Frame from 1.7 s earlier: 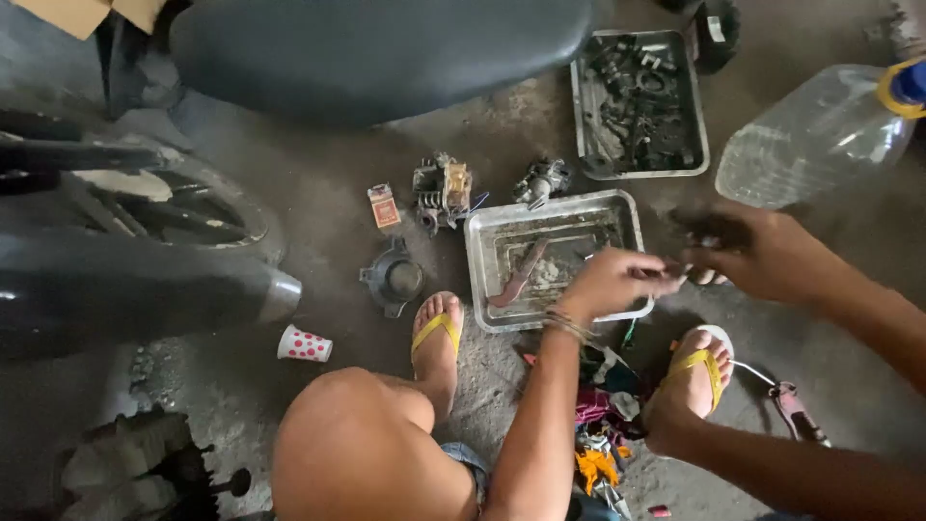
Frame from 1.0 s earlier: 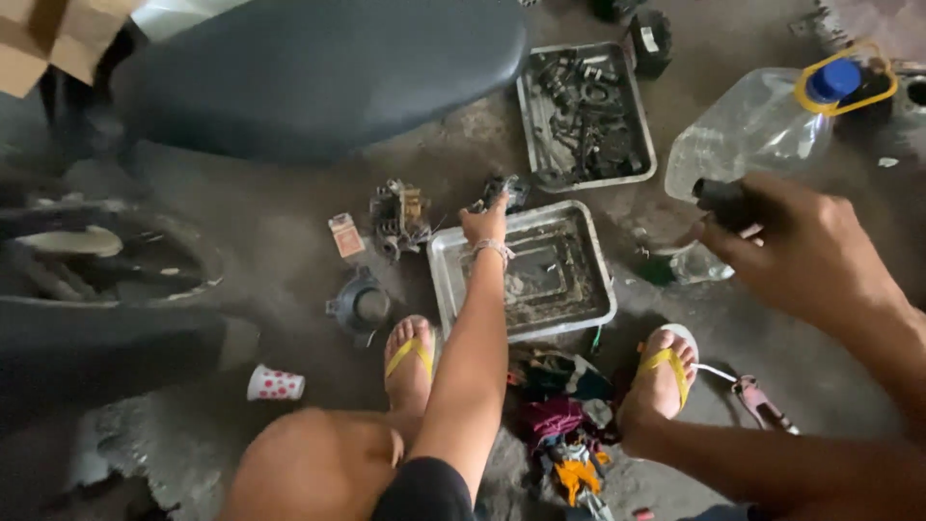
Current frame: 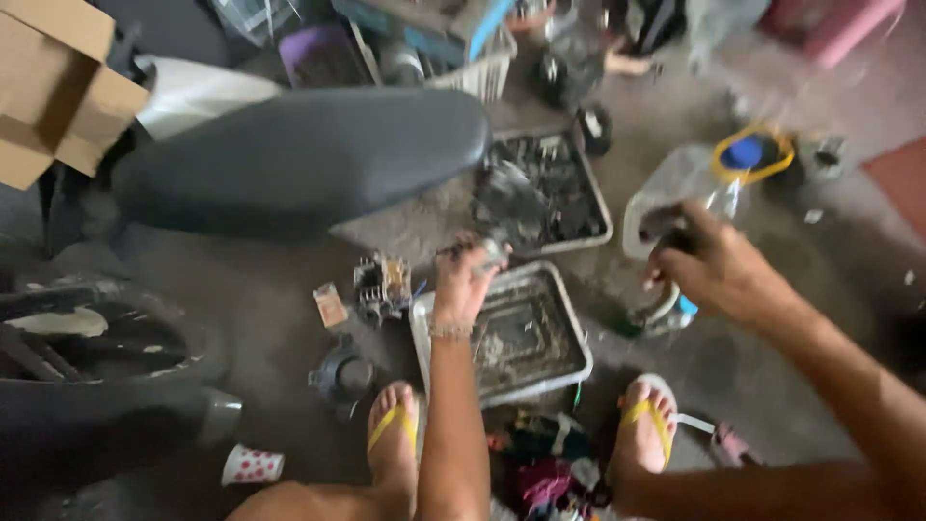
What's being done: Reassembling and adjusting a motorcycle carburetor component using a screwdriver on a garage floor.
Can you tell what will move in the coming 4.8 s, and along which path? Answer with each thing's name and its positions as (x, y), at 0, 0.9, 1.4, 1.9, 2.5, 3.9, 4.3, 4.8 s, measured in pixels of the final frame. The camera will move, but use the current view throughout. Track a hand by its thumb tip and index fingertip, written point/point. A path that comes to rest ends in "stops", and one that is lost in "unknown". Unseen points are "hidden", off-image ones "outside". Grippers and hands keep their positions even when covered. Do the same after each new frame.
metal carburetor with oval flange: (489, 249) (604, 243) (546, 256) (516, 272) (497, 265) (526, 244) (545, 239) (577, 237)
black rubber hose with fitting: (670, 239) (719, 226) (630, 303) (727, 241) (739, 247) (726, 232) (669, 256) (664, 275)
left hand: (483, 256)/(480, 246) (544, 278)/(503, 151) (512, 230)/(525, 201) (478, 250)/(519, 192) (464, 250)/(495, 189) (511, 247)/(511, 278) (530, 246)/(546, 219) (609, 274)/(585, 208)
right hand: (664, 258)/(649, 226) (664, 249)/(674, 229) (645, 307)/(612, 264) (706, 256)/(707, 240) (699, 285)/(716, 233) (696, 256)/(719, 198) (637, 287)/(653, 216) (642, 311)/(663, 210)

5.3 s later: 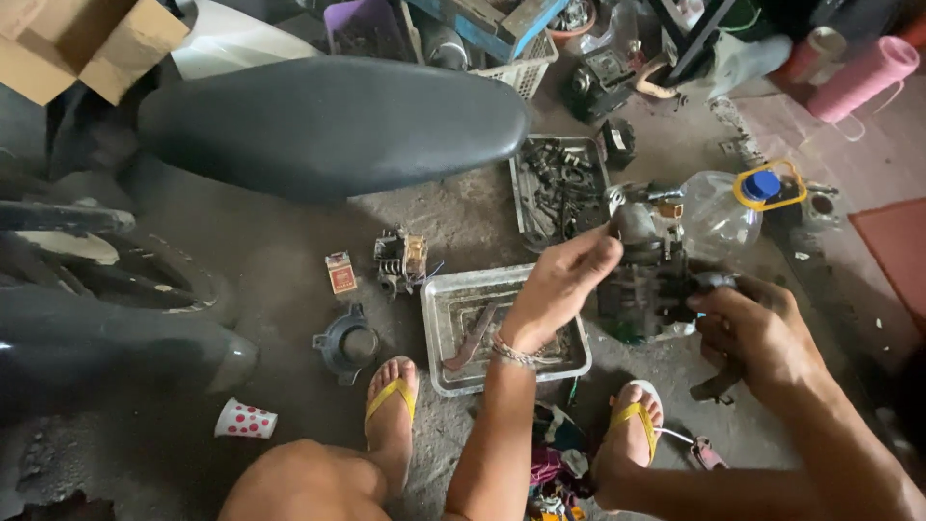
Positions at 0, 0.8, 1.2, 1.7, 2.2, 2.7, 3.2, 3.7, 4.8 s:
metal carburetor with oval flange: (644, 271) (649, 273) (647, 275) (637, 277) (612, 264) (582, 246) (574, 238) (581, 236) (704, 218)
black rubber hose with fitting: (719, 330) (720, 339) (712, 340) (706, 340) (696, 320) (699, 313) (697, 313) (688, 316) (738, 318)
left hand: (611, 249)/(638, 232) (595, 241)/(620, 232) (615, 264)/(633, 231) (610, 251)/(663, 231) (553, 233)/(613, 210) (534, 241)/(554, 221) (546, 237)/(559, 223) (522, 248)/(554, 217) (615, 264)/(588, 189)
right hand: (710, 298)/(705, 304) (719, 305)/(716, 325) (719, 302)/(709, 305) (707, 309)/(708, 325) (693, 282)/(670, 293) (698, 285)/(685, 277) (702, 258)/(672, 265) (692, 277)/(662, 276) (733, 284)/(746, 234)

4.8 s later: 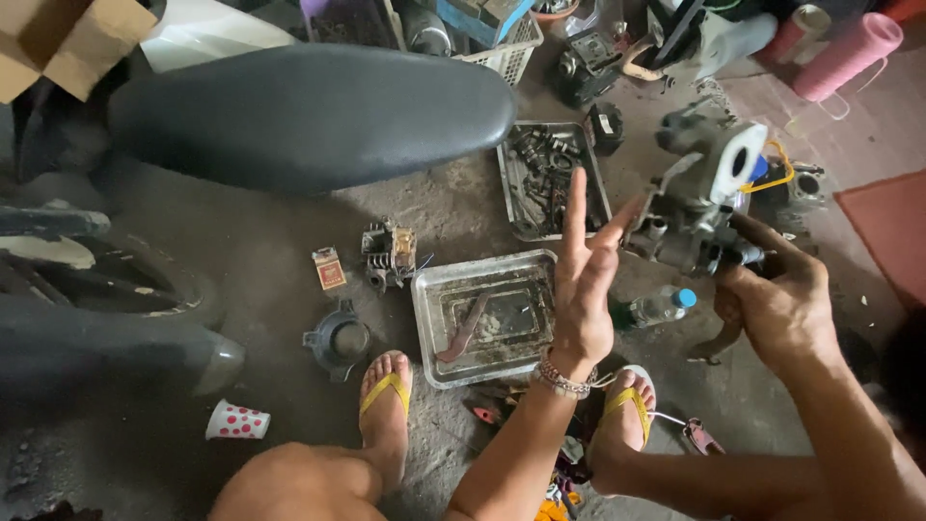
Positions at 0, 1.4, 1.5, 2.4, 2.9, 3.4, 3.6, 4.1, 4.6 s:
metal carburetor with oval flange: (699, 203) (668, 230) (664, 236) (437, 232) (391, 244) (399, 224) (416, 226) (435, 220) (500, 223)
black rubber hose with fitting: (731, 304) (726, 300) (722, 304) (502, 453) hidden hidden hidden (494, 430) hidden
left hand: (607, 251)/(579, 174) (680, 295)/(614, 200) (680, 296)/(610, 198) (421, 250)/(435, 222) (347, 253)/(363, 232) (370, 227)/(394, 210) (385, 232)/(395, 219) (403, 232)/(402, 223) (463, 238)/(467, 230)
right hand: (726, 269)/(740, 219) (694, 263)/(700, 249) (693, 263)/(702, 250) (512, 425)/(512, 409) (512, 459)/(512, 442) (485, 470)/(486, 466) (472, 475)/(472, 464) (568, 428)/(568, 422) (615, 326)/(629, 319)

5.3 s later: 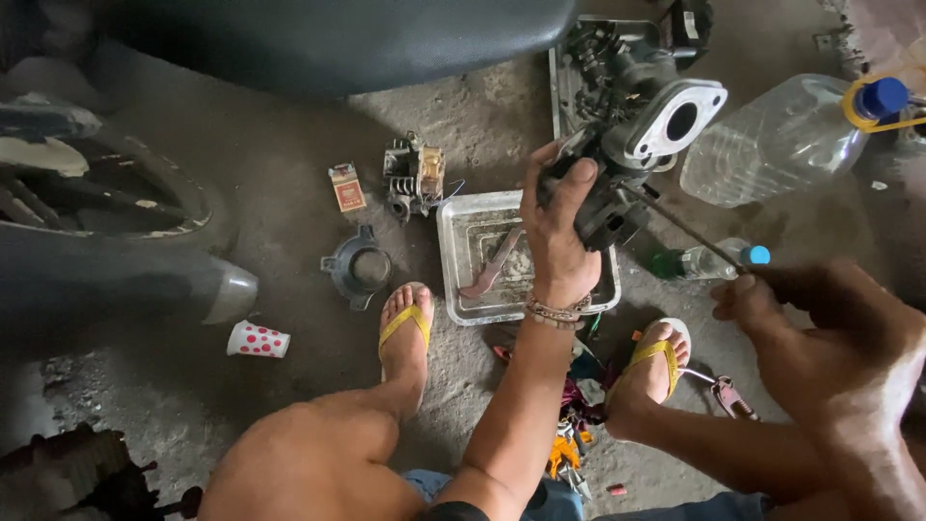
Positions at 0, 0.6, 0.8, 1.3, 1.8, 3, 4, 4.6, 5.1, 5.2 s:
metal carburetor with oval flange: (625, 156) (627, 156) (627, 152) (619, 150) (626, 154) (594, 177) (541, 144) (516, 138) (530, 146) (531, 147)
L-shaped metal key wrench: (686, 229) (691, 225) (689, 222) (686, 221) (691, 222) (648, 207) (621, 182) (605, 161) stops
left hand: (581, 173)/(576, 146) (583, 174)/(573, 154) (600, 174)/(590, 152) (585, 167)/(570, 152) (595, 170)/(577, 151) (566, 191)/(569, 172) (542, 154)/(504, 145) (514, 151)/(492, 150) (530, 152)/(507, 154) (532, 154)/(509, 155)
right hand: (745, 287)/(756, 290) (755, 287)/(766, 296) (752, 283)/(769, 288) (752, 281)/(761, 285) (756, 272)/(775, 267) (727, 251)/(719, 243) (572, 364)/(577, 367) (715, 267)/(714, 247) (702, 262)/(705, 216) (703, 262)/(705, 212)

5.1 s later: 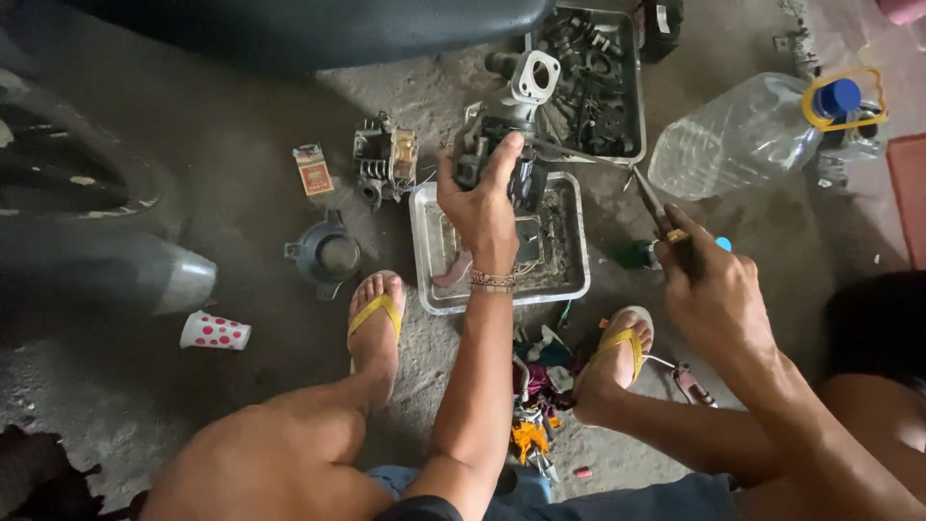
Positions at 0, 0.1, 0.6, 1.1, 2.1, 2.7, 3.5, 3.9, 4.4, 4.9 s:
metal carburetor with oval flange: (509, 137) (510, 138) (519, 137) (520, 131) (543, 127) (544, 112) (552, 124) (562, 147) (558, 167) (512, 158)
L-shaped metal key wrench: (586, 156) (587, 155) (590, 158) (590, 168) (616, 158) (612, 152) (628, 159) hidden hidden hidden
needle-nose pliers: (671, 232) (671, 232) (664, 231) (656, 236) (684, 225) (683, 217) (699, 227) (739, 230) (720, 253) (570, 351)
left hand: (509, 143)/(485, 145) (511, 145)/(487, 145) (527, 148)/(499, 149) (536, 148)/(495, 137) (544, 151)/(515, 128) (538, 149)/(515, 121) (552, 133)/(526, 122) (536, 151)/(534, 139) (528, 162)/(531, 163) (478, 143)/(521, 110)
right hand: (671, 258)/(674, 214) (672, 258)/(674, 210) (655, 256)/(668, 209) (657, 251)/(643, 235) (673, 247)/(683, 208) (673, 237)/(672, 207) (692, 236)/(700, 191) (726, 204)/(723, 160) (731, 241)/(720, 172) (586, 385)/(586, 380)

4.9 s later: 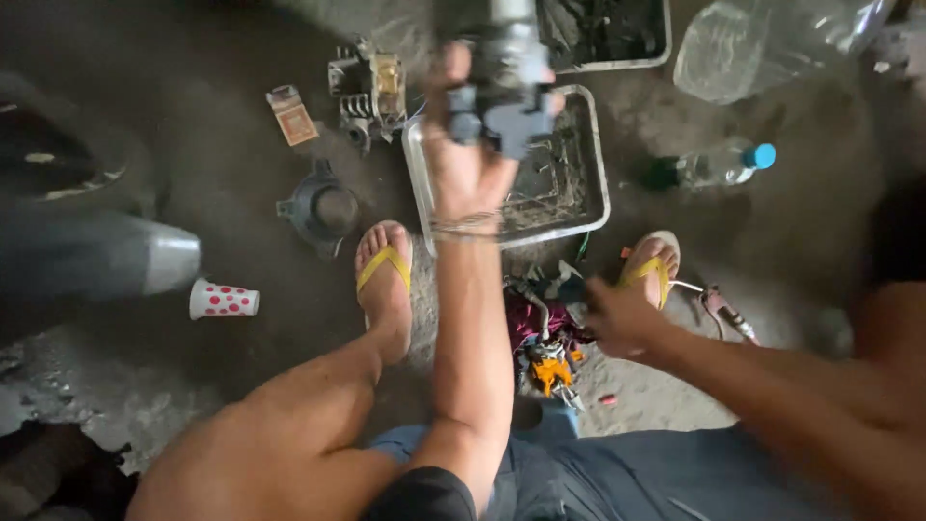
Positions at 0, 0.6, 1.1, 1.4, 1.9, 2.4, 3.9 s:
metal carburetor with oval flange: (501, 84) (455, 78) (472, 77) (468, 68) (503, 60) (575, 58) (553, 63)
L-shaped metal key wrench: hidden hidden hidden (571, 170) (605, 143) (642, 39) (583, 82)
left hand: (456, 68)/(510, 20) (409, 75)/(443, 49) (405, 72)/(431, 64) (414, 69)/(426, 66) (476, 66)/(466, 64) (546, 78)/(528, 61) (553, 59)/(523, 67)
right hand: (598, 330)/(598, 325) (557, 204)/(565, 203) (563, 207)/(567, 198) (564, 206)/(570, 198) (642, 152)/(647, 139) (684, 18)/(683, 1) (596, 85)/(599, 85)

